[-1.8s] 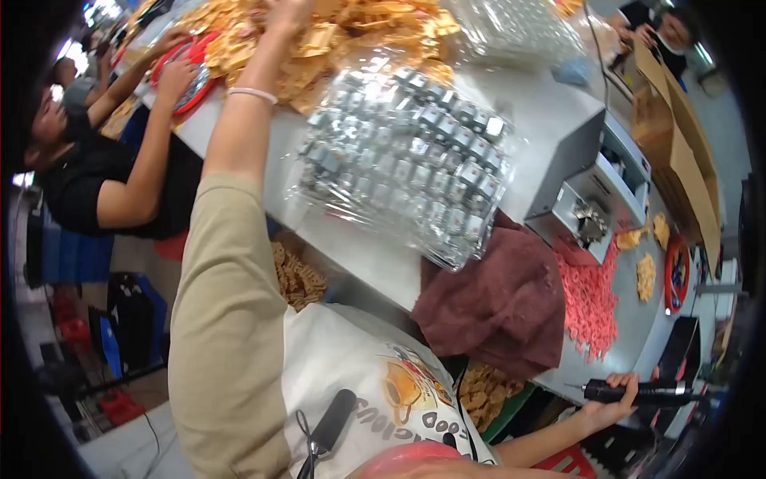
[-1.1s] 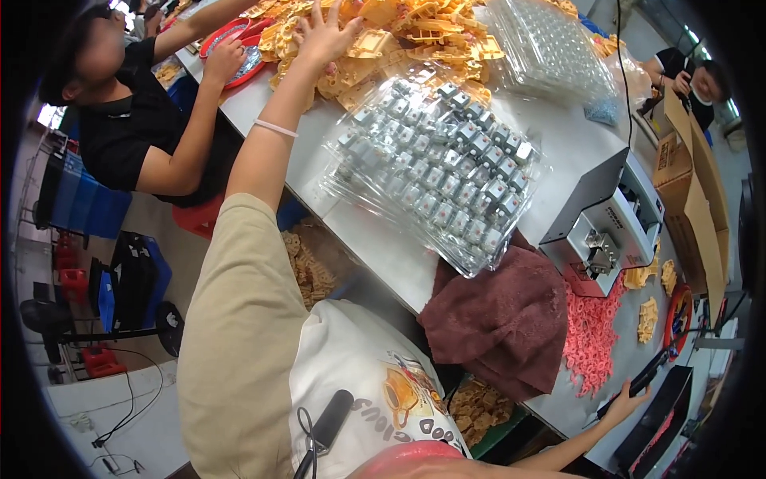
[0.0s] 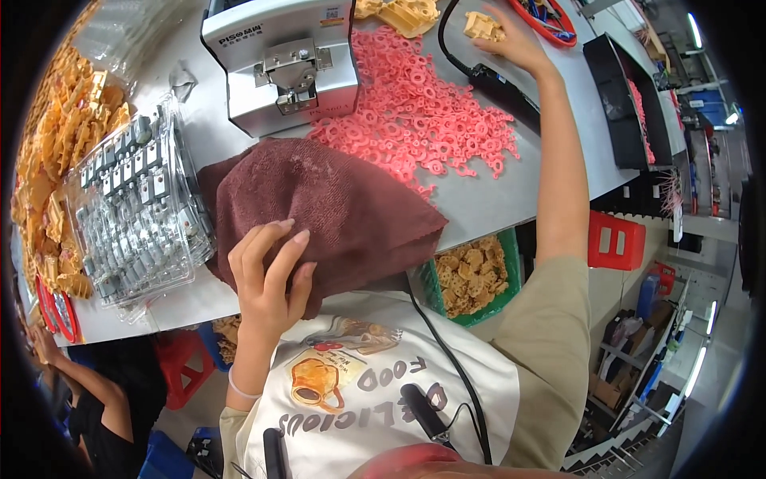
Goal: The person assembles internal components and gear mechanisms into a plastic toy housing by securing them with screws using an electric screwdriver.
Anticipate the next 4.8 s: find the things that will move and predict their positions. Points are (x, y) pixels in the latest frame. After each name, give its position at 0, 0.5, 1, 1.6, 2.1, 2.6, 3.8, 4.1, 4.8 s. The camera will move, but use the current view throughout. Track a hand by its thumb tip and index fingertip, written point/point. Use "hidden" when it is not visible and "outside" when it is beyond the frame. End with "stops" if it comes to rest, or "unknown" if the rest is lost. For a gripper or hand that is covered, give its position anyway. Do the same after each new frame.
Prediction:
yellow plastic toy housing: (483, 26) (366, 169) (291, 207) (294, 192) (295, 189) (295, 189) (302, 197) (311, 191) (309, 192)
small silver motor: hidden hidden hidden hidden hidden (83, 209) (304, 168) (310, 165) (293, 165)
pink plastic ring bracket: hidden hidden hidden hidden hidden hidden hidden (403, 103) (303, 157)
left hand: (306, 263)/(299, 236) (279, 260)/(269, 231) (335, 246)/(286, 141) (335, 225)/(294, 163) (113, 184)/(104, 160) (96, 201)/(80, 200) (331, 222)/(312, 148) (335, 225)/(315, 144) (340, 224)/(293, 127)
right hand: (478, 43)/(482, 6) (397, 179)/(384, 98) (356, 197)/(297, 141) (444, 134)/(431, 102) (483, 145)/(476, 119) (496, 150)/(490, 125) (390, 118)/(400, 109) (411, 107)/(413, 106) (308, 159)/(307, 141)

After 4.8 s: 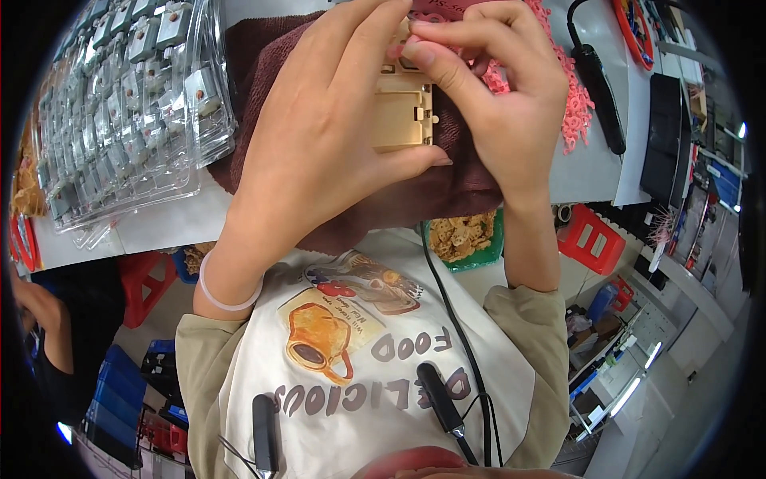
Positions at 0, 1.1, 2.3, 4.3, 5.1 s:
black electric screwdriver: (601, 99) (612, 89) outside outside (511, 16)
yellow plastic toy housing: (397, 93) (386, 104) (408, 57) hidden hidden
left hand: (419, 147)/(437, 3) (400, 64)/(411, 44) (418, 79)/(434, 56) stops
right hand: (415, 51)/(423, 29) (610, 117)/(625, 107) unknown

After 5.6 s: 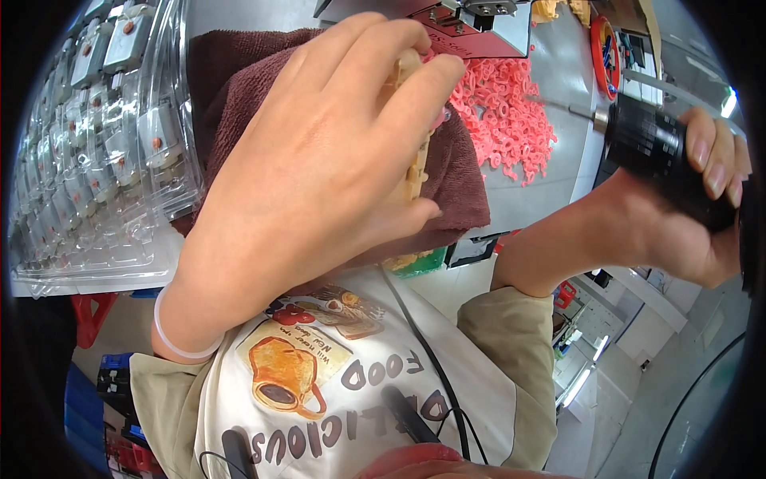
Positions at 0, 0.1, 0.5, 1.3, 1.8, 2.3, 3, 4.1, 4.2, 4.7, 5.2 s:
black electric screwdriver: (680, 165) (681, 132) (632, 21) (611, 7) (642, 117) (594, 101) (569, 122) (486, 154) (491, 191) (673, 429) (679, 326)
yellow plastic toy housing: (413, 134) (418, 129) (419, 133) (408, 136) (391, 136) (400, 132) (380, 123) (385, 133) (390, 124) hidden hidden
pink plastic ring bracket: (440, 116) (444, 113) (443, 113) (430, 103) (428, 101) (430, 107) hidden (407, 99) (416, 95) hidden hidden
left hand: (397, 184)/(459, 72) (394, 182)/(476, 71) (400, 191)/(465, 71) (425, 142)/(444, 70) (417, 141)/(428, 69) (414, 131)/(425, 60) (380, 137)/(392, 59) (392, 135)/(417, 53) (403, 146)/(416, 48) unknown
right hand: (733, 221)/(712, 219) (730, 203)/(710, 203) (708, 100)/(690, 106) (699, 76)/(688, 80) (727, 200)/(708, 195) (719, 175)/(693, 165) (740, 237)/(714, 211) (706, 184)/(679, 142) (727, 170)/(694, 137) (686, 277)/(716, 235) (651, 227)/(678, 204)

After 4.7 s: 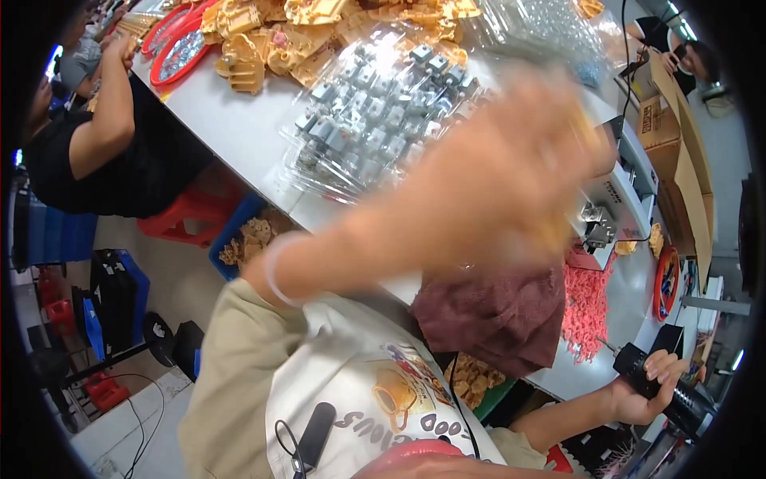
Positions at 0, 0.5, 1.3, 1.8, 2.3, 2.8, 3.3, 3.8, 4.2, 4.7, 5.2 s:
black electric screwdriver: (664, 389) (664, 385) (638, 329) (619, 318) stops
yellow plastic toy housing: (572, 174) (350, 4) hidden hidden hidden hidden hidden hidden hidden hidden hidden
yellow plastic toy housing: (656, 239) (656, 239) (656, 239) (652, 227) (662, 330) (525, 282) (527, 278) (525, 285) (513, 278) (506, 272) (508, 280)
small silver motor: hidden hidden hidden hidden hidden hidden (479, 112) (558, 275) (542, 269) (538, 260) (533, 262)
left hand: (549, 203)/(581, 141) (365, 23)/outside (434, 115)/(457, 94) (417, 111)/(444, 96) (442, 103)/(454, 86) (460, 109)/(461, 88) (481, 137)/(498, 107) (549, 275)/(570, 273) (536, 271)/(552, 274) (538, 259)/(549, 258) (537, 269)/(547, 270)
right hand: (672, 380)/(697, 354) (656, 373)/(679, 361) (614, 333)/(631, 328) (637, 224)/(652, 211) (663, 330)/(689, 307) (532, 267)/(544, 243) (574, 320)/(589, 302) (570, 332)/(579, 320) (568, 334)/(575, 320) (578, 322)/(586, 307) (583, 295)/(590, 295)

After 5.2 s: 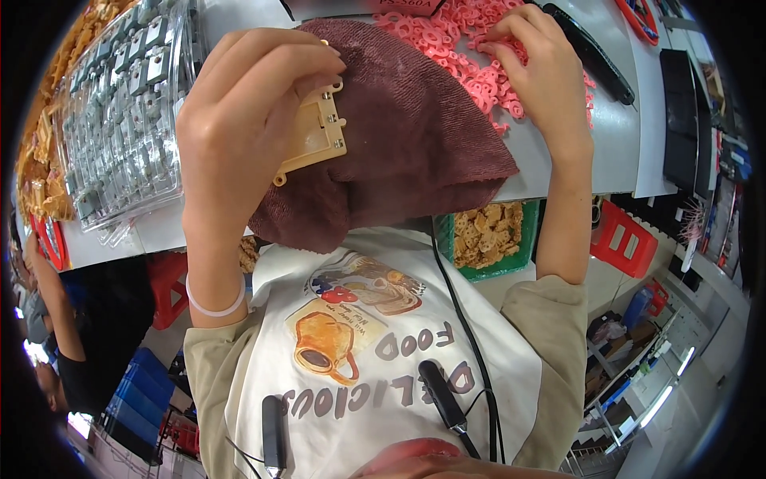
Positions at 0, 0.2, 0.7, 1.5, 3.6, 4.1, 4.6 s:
black electric screwdriver: (591, 54) (591, 54) (591, 54) (591, 54) hidden hidden outside
yellow plastic toy housing: (309, 120) (313, 113) (323, 90) (355, 95) (371, 87) (383, 60) hidden
small silver motor: (312, 70) (313, 73) (324, 57) (349, 55) hidden hidden hidden
pink plastic ring bracket: hidden hidden (476, 22) (347, 53) (383, 64) hidden hidden
left hand: (321, 73)/(327, 61) (315, 94)/(321, 59) (371, 143)/(357, 18) (384, 119)/(344, 10) (367, 73)/(378, 50) (382, 79)/(389, 55) (387, 82)/(392, 57)
right hand: (496, 44)/(509, 38) (482, 37)/(489, 29) (481, 20)/(489, 8) (346, 60)/(367, 37) unknown

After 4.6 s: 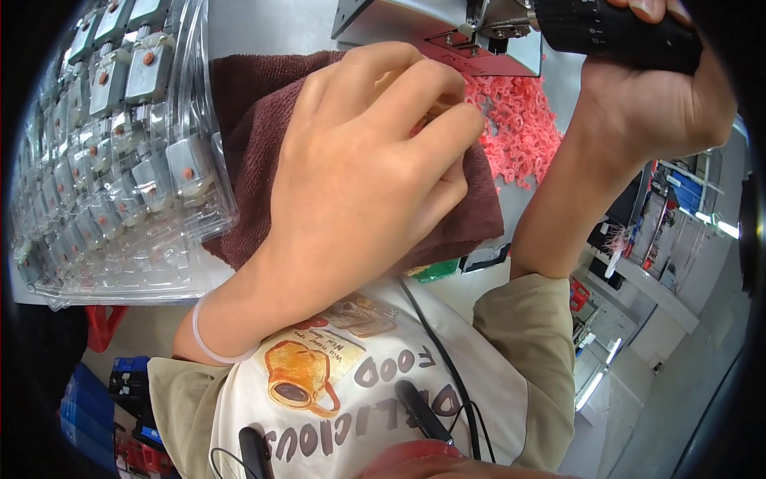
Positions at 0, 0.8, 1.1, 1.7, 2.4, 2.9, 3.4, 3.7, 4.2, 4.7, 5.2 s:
black electric screwdriver: (622, 31) hidden (726, 143) (649, 161) (618, 169) (621, 198) (629, 211) (688, 126) (646, 31) (639, 28) (682, 134)
yellow plastic toy housing: hidden hidden hidden hidden hidden hidden hidden hidden hidden (449, 126) (414, 137)
pink plastic ring bracket: hidden hidden hidden hidden hidden hidden hidden (455, 135) (457, 124) (459, 113) (445, 106)

